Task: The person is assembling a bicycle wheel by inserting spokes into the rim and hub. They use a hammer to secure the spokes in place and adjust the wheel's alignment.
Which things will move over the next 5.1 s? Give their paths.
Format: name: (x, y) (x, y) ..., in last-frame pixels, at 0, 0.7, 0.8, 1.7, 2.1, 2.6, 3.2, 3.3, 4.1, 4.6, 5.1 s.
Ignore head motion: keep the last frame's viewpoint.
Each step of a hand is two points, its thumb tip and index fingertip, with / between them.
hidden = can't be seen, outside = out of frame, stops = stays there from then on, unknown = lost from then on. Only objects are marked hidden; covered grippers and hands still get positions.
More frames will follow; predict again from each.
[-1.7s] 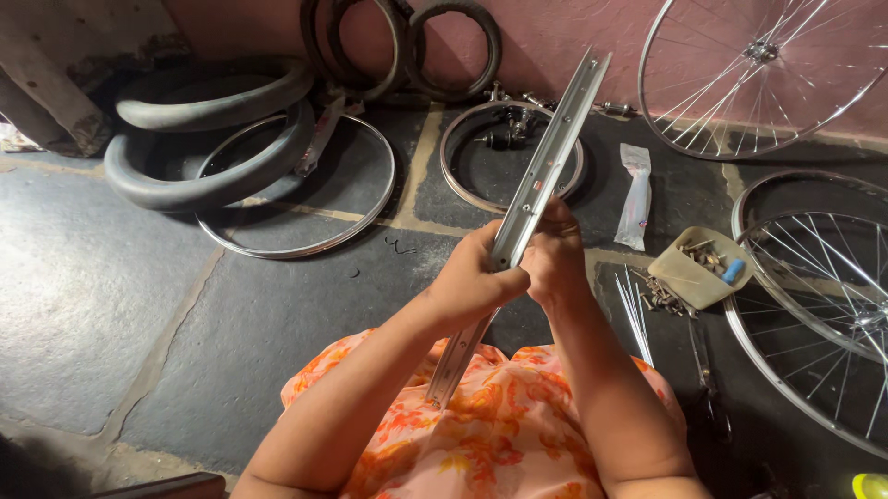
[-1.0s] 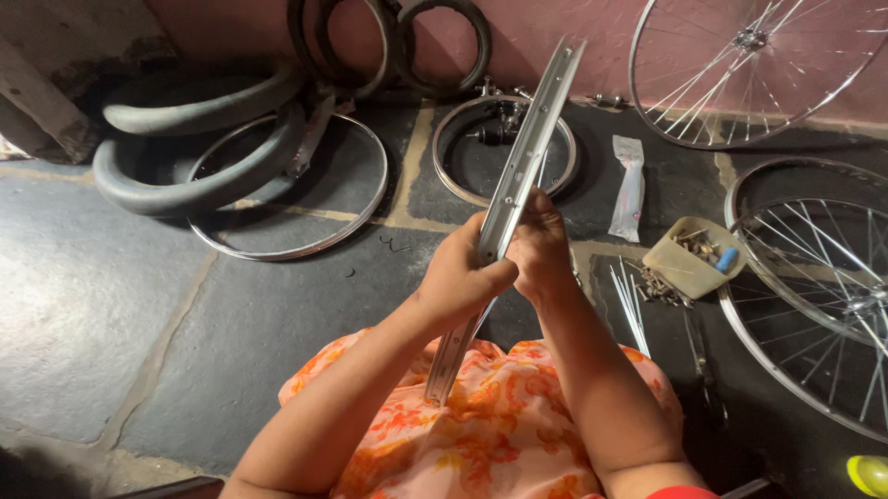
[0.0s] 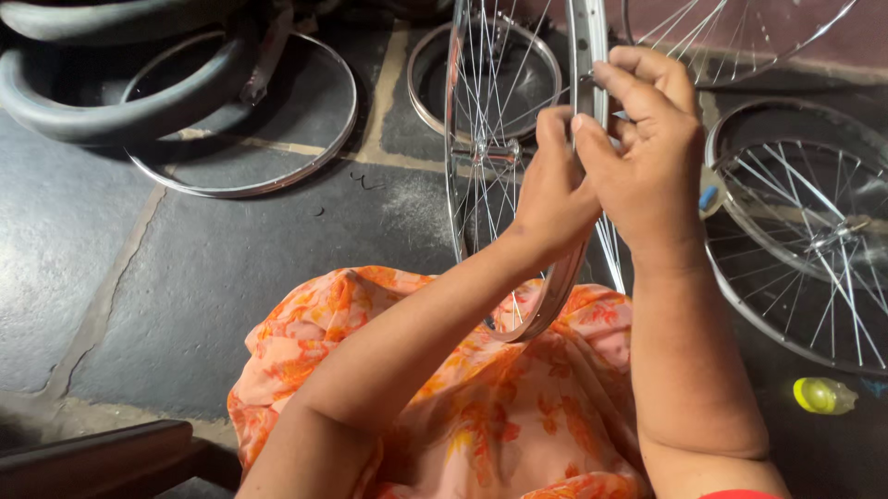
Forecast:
partly spoked silver bicycle wheel: (516, 150) (472, 151) (470, 149) (491, 145) (493, 142) (493, 142) (484, 146) stops
left hand: (597, 158)/(558, 119) outside outside/(477, 24) (575, 11)/(550, 15) (584, 0)/(565, 5) outside (551, 19)/(514, 41) (550, 15)/(515, 24) (507, 10)/(470, 18) (510, 14)/(476, 21) (514, 11)/(478, 8)
right hand: (583, 124)/(591, 72) (560, 139)/(561, 72) (563, 139)/(566, 80) (597, 103)/(639, 97) (597, 114)/(634, 99) (605, 112)/(645, 105) (639, 92)/(647, 89) (602, 123)/(616, 105) (534, 95)/(528, 77) (530, 94)/(530, 88) (525, 102)/(522, 92)

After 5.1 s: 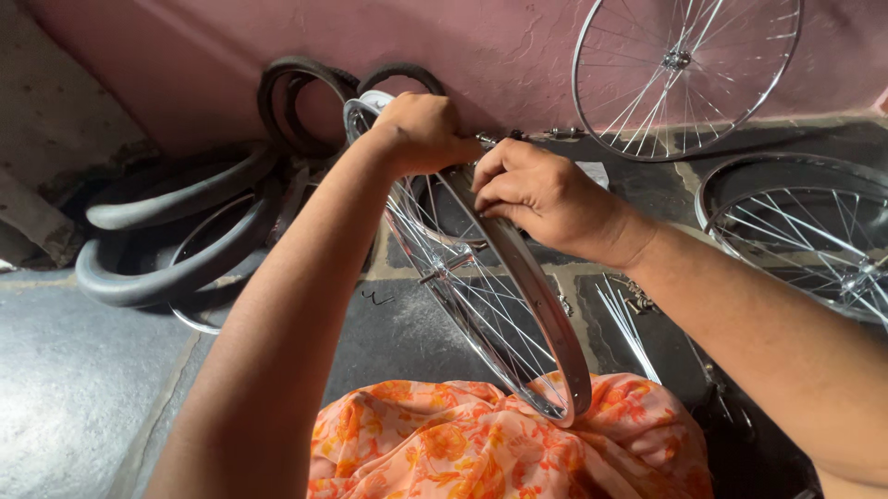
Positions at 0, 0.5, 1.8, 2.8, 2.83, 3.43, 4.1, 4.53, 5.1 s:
partly spoked silver bicycle wheel: (461, 259) (453, 252) (441, 243) (442, 262) (442, 264) (438, 270) (437, 265) (438, 267) (452, 268)
left hand: (472, 143)/(443, 145) (432, 136)/(424, 143) (403, 212)/(399, 197) (407, 224)/(384, 239) (407, 224)/(385, 238) (399, 233)/(374, 252) (441, 278)/(390, 226) (437, 292)/(418, 239) (461, 307)/(449, 250)
right hand: (486, 217)/(481, 210) (443, 259)/(431, 235) (400, 293)/(420, 224) (397, 304)/(420, 242) (398, 303)/(421, 241) (397, 313)/(421, 248) (402, 349)/(421, 280) (713, 410)/(734, 383) (769, 494)/(781, 486)

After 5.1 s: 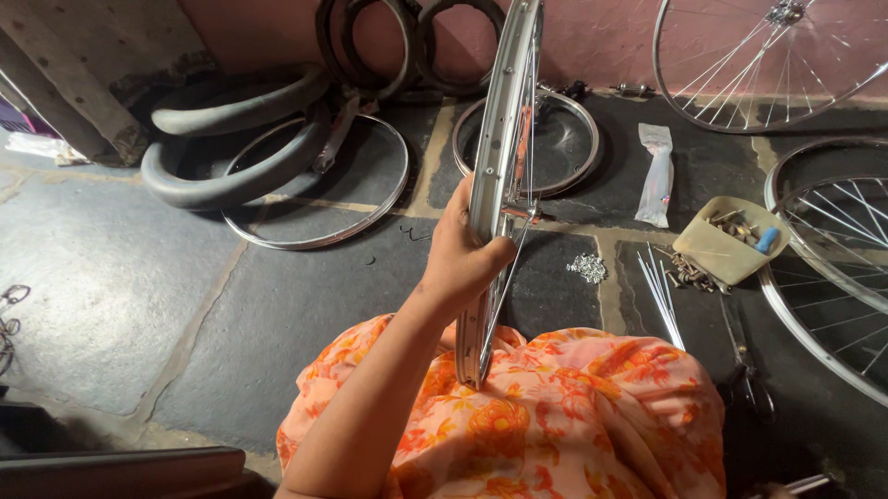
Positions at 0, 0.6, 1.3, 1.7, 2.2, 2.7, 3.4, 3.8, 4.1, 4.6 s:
partly spoked silver bicycle wheel: (499, 201) (510, 194) (515, 191) (513, 192) (518, 194) (519, 194) (516, 189) (481, 188) (474, 179) (492, 193)
metal hammer: (798, 487) (676, 259) (560, 234) (569, 238) (612, 228) (581, 240) (691, 267) (804, 431) outside outside
left hand: (503, 239)/(499, 183) (520, 243)/(509, 163) (525, 251)/(489, 154) (528, 252)/(485, 154) (529, 256)/(492, 158) (531, 257)/(491, 162) (536, 255)/(496, 167) (466, 224)/(456, 155) (407, 204)/(414, 135) (413, 241)/(425, 175)
right hand: (767, 476)/(781, 473) (665, 364)/(672, 311) (582, 342)/(599, 274) (589, 346)/(607, 280) (610, 349)/(636, 282) (607, 349)/(628, 282) (677, 386)/(708, 331) (792, 453)/(791, 442) outside (743, 419)/(756, 411)

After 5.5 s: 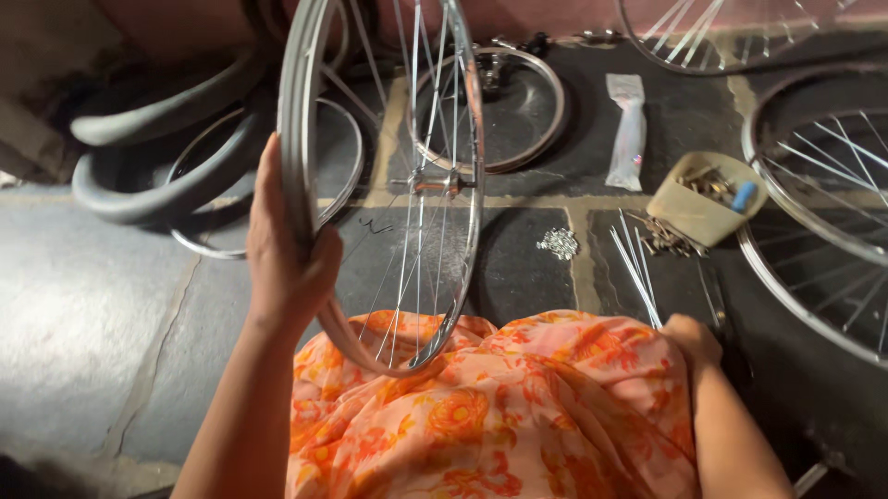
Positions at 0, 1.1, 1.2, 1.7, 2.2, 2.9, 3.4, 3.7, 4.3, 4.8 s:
partly spoked silver bicycle wheel: (402, 177) (381, 170) (380, 171) (378, 175) (381, 177) (388, 178) (387, 178) (386, 177) (404, 183) (410, 189)
thin steel spoke: hidden (566, 200) (549, 203) (556, 203) (562, 202) (563, 201) (558, 204) (517, 203) (390, 181) (373, 187)
left hand: (320, 251)/(275, 173) (226, 234)/(189, 130) (219, 238)/(178, 134) (221, 242)/(175, 139) (225, 247)/(180, 143) (231, 253)/(189, 147) (231, 252)/(186, 144) (233, 253)/(183, 143) (277, 279)/(238, 180) (341, 201)/(349, 204)
right hand: (656, 323)/(667, 326) (616, 204)/(616, 210) (595, 208)/(594, 212) (593, 204)/(589, 206) (613, 196)/(611, 197) (621, 195)/(619, 200) (612, 199)/(611, 205) (580, 210)/(578, 212) (468, 200)/(483, 187) (447, 203)/(463, 181)

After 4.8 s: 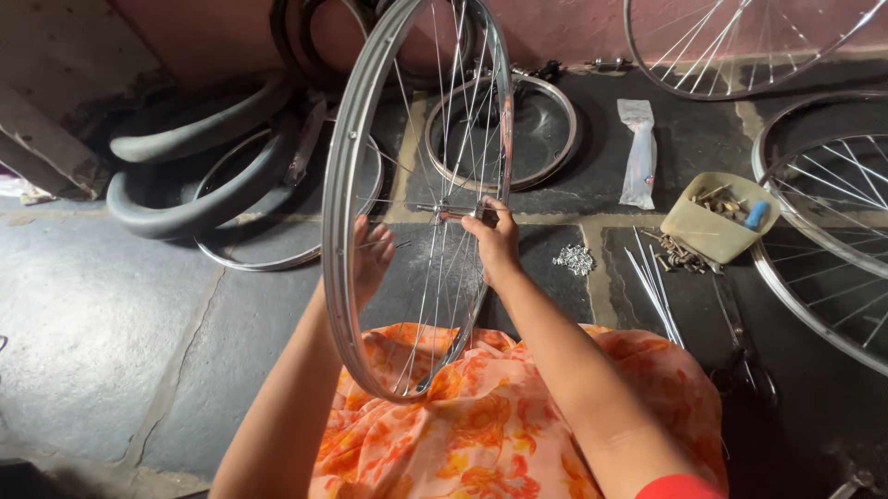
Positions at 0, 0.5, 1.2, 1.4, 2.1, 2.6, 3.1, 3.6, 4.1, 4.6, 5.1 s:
partly spoked silver bicycle wheel: (430, 205) (436, 204) (414, 203) (414, 199) (413, 199) (412, 206) (406, 208) (419, 217) (422, 198) (404, 191) (410, 194)
thin steel spoke: (395, 202) (403, 208) (384, 163) (381, 157) hidden hidden hidden hidden hidden hidden hidden
left hand: (365, 215)/(372, 218) (339, 190)/(346, 183) (361, 118)/(334, 130) (387, 99)/(342, 111) (345, 166)/(359, 158) (328, 272)/(340, 230) (355, 311)/(339, 258) (385, 343)/(394, 297) (392, 345)/(402, 287) (380, 338)/(393, 284) (411, 297)/(424, 240)
right hand: (466, 219)/(481, 198) (465, 221)/(489, 204) (449, 222)/(462, 202) (447, 222)/(461, 203) (448, 219)/(460, 199) (454, 216)/(464, 186) (446, 217)/(439, 215) (565, 242)/(561, 217) (588, 276)/(589, 274) (582, 270)/(587, 269) (554, 262)/(553, 264)

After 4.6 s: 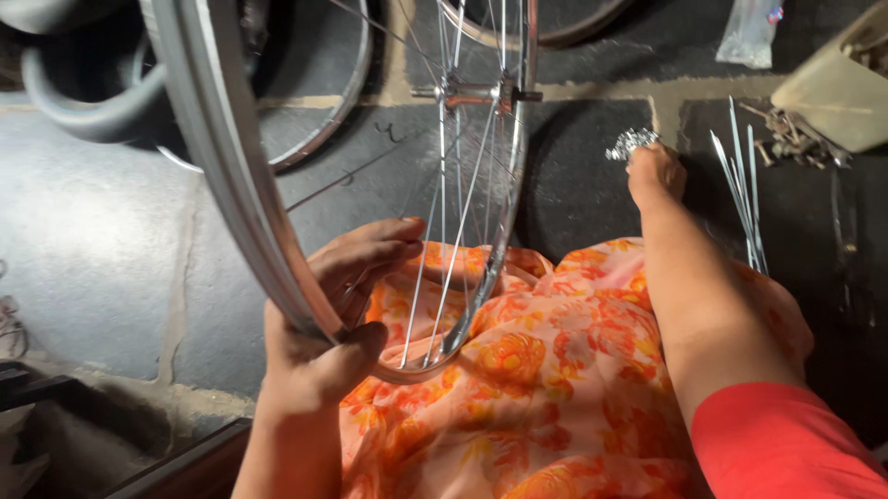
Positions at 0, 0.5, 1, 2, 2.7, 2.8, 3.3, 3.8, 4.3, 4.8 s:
partly spoked silver bicycle wheel: (395, 105) (406, 114) (460, 111) (480, 125) (486, 117) (482, 121) (480, 145) (476, 143) (441, 156) (446, 150)
small silver spoke nipple: hidden hidden hidden hidden hidden hidden (604, 226) (584, 212) hidden hidden
left hand: (382, 335)/(392, 256) (420, 269)/(434, 188) (535, 210)/(529, 150) (565, 215)/(585, 204) (558, 200)/(563, 194) (555, 199)/(561, 190) (559, 181)/(566, 172) (560, 174)/(569, 162) (527, 172)/(536, 162) (534, 175)/(543, 165)
right hand: (633, 158)/(639, 156) (603, 157)/(601, 158) (532, 311)/(527, 307) (577, 318)/(570, 315) (596, 318)/(582, 313) (605, 307)/(588, 305) (611, 224)/(618, 214) (604, 212)/(593, 200) (544, 238)/(549, 240) (558, 238)/(548, 236)

